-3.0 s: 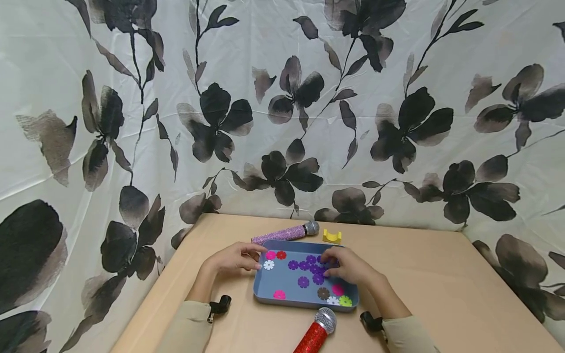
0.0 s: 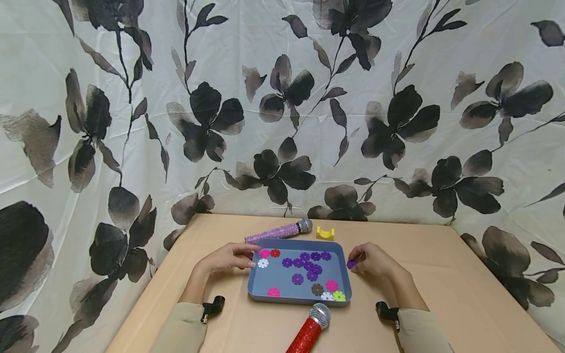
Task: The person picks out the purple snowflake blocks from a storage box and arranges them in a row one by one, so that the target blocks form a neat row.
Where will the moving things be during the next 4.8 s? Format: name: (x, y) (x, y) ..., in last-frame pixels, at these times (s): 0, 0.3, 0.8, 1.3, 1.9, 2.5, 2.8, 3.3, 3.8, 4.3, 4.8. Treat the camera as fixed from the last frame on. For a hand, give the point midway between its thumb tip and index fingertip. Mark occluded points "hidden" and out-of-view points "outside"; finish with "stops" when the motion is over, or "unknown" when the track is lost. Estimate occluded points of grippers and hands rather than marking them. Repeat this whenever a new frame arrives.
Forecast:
purple snowflake block: (316, 269) (316, 269) (316, 269) (316, 269) (316, 269) (316, 269) (317, 269) (317, 269) (326, 251) (334, 237) (353, 250)
right hand: (350, 268) (351, 270) (346, 237) (326, 248) (320, 260) (316, 271) (315, 272) (316, 274) (325, 254) (335, 240) (353, 251)

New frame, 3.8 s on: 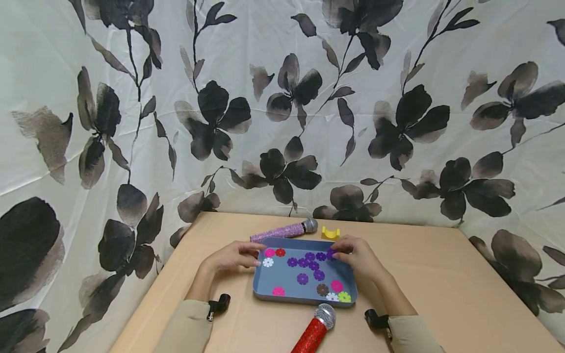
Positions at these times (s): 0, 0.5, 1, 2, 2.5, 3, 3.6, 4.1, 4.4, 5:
purple snowflake block: (332, 252) (340, 238) (359, 251) (367, 268) stops
purple snowflake block: (319, 276) (319, 276) (319, 276) (319, 276) (319, 276) (319, 276) (319, 276) (320, 275) (321, 274) (328, 257)
right hand: (331, 254) (341, 241) (359, 252) (366, 259) (333, 252) (322, 262) (315, 275) (316, 277) (318, 277) (326, 261)

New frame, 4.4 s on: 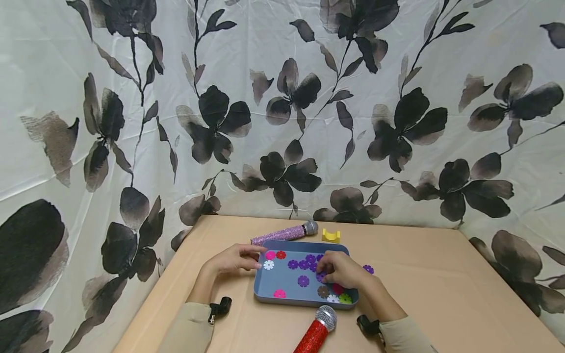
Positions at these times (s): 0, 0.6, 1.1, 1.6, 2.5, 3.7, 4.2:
purple snowflake block: (321, 276) (329, 259) (350, 248) (369, 254) (379, 269) stops
right hand: (318, 279) (326, 262) (348, 251) (370, 255) (381, 267) (329, 257) (328, 262)

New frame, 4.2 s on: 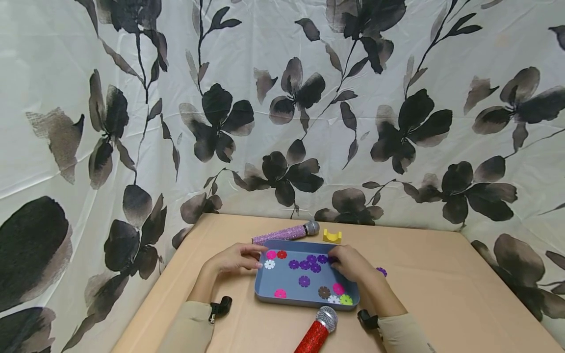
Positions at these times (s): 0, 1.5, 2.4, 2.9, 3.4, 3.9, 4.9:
purple snowflake block: (333, 259) (332, 261) (354, 249) (374, 255) (393, 267) (391, 272) (391, 274)
right hand: (329, 262) (327, 267) (353, 251) (374, 256) (392, 271) (390, 276) (363, 245)

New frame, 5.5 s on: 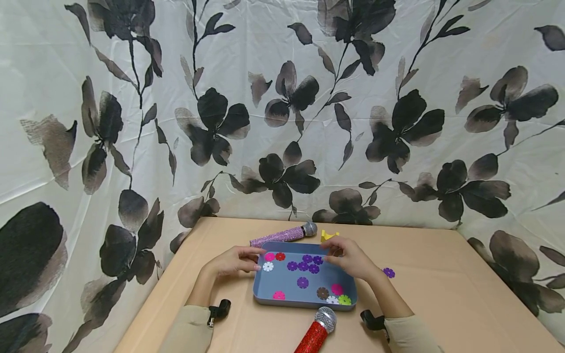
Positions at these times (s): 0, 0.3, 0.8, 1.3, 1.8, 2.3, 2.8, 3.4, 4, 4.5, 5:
purple snowflake block: (303, 282) (303, 282) (303, 282) (309, 283) (311, 283) (325, 266) (350, 251) (380, 255) (401, 266) (401, 274) (401, 274)
right hand: (320, 257) (308, 266) (300, 282) (305, 287) (308, 286) (323, 269) (349, 252) (381, 256) (404, 269) (404, 275) (395, 259)

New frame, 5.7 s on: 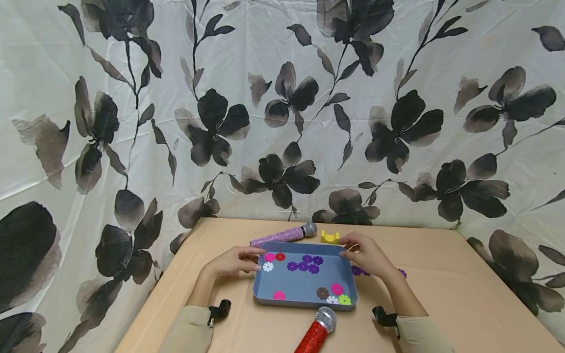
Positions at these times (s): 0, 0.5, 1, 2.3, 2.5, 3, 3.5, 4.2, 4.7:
purple snowflake block: (313, 269) (313, 269) (313, 269) (322, 268) (328, 263) (347, 252) (362, 249) (400, 258) (413, 270)
right hand: (339, 250) (321, 259) (313, 266) (319, 272) (324, 265) (345, 255) (361, 252) (401, 260) (414, 271)

